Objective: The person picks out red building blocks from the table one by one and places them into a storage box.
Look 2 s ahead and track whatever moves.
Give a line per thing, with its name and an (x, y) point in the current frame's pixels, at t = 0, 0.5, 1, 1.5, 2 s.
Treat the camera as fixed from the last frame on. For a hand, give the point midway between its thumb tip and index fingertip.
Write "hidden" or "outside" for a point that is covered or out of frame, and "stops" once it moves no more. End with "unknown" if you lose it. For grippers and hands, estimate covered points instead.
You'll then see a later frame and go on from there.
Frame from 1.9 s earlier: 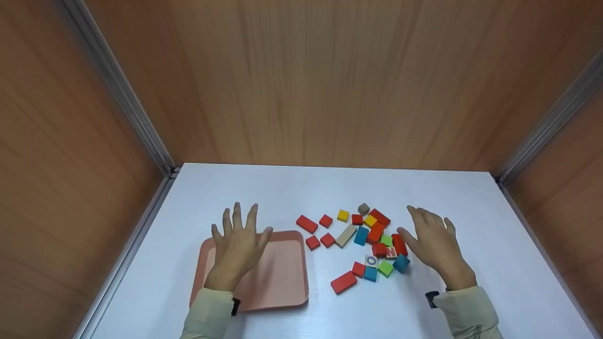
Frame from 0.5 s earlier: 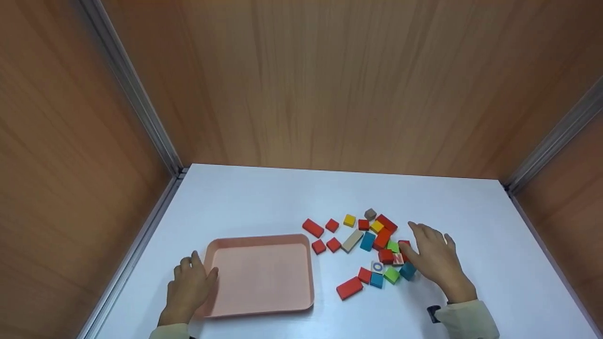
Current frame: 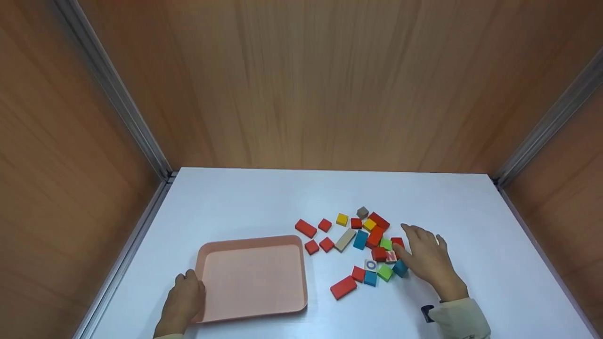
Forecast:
right hand: (395, 236) (390, 245) (375, 255) (375, 254) (372, 250)

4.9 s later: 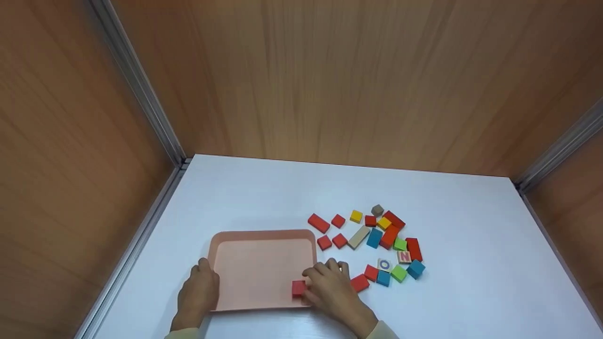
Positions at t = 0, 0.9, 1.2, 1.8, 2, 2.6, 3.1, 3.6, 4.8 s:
long red block: (359, 283) (359, 283) (359, 283) (353, 287) (351, 283) (326, 263) (297, 254) (290, 261) (288, 270)
right hand: (297, 285) (347, 270) (349, 283) (349, 289) (348, 285) (321, 264) (294, 257) (287, 264) (286, 271)

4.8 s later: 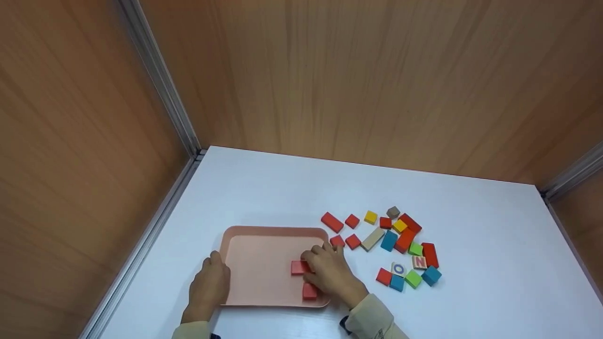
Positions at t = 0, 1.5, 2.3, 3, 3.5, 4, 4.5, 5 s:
small red square block: (383, 277) (383, 277) (384, 275) (376, 266) (338, 244) (316, 239) (310, 245) (309, 249)
right hand: (298, 269) (371, 257) (375, 277) (365, 266) (330, 245) (308, 242) (300, 245) (301, 250)

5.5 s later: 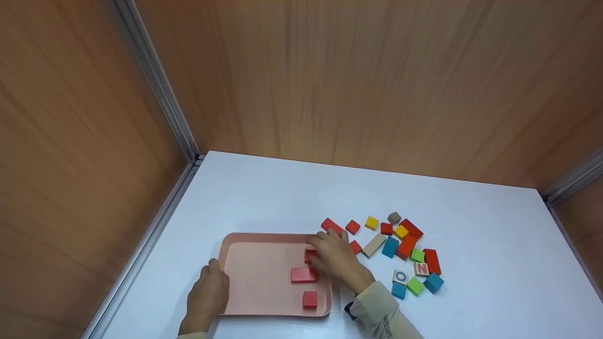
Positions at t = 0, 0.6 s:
right hand: (302, 251) (342, 241)

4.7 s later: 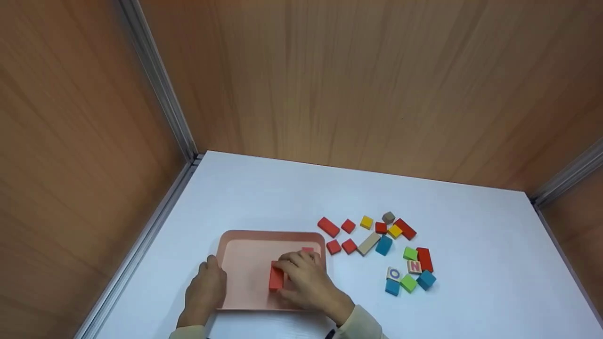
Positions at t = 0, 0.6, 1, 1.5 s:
long red-orange block: (276, 277) (278, 290) stops
right hand: (271, 278) (272, 292) (274, 288) (319, 255)

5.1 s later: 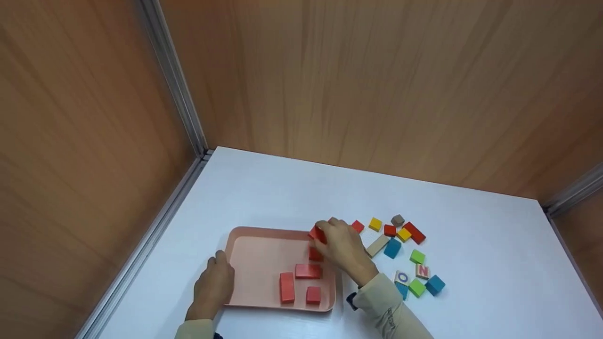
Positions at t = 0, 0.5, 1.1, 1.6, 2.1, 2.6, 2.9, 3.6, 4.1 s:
long red block: (318, 234) (291, 245) (289, 252) (290, 255) (296, 257) stops
right hand: (309, 235) (283, 246) (282, 254) (284, 258) (288, 244) (319, 234) (343, 234) (350, 247) (346, 241)

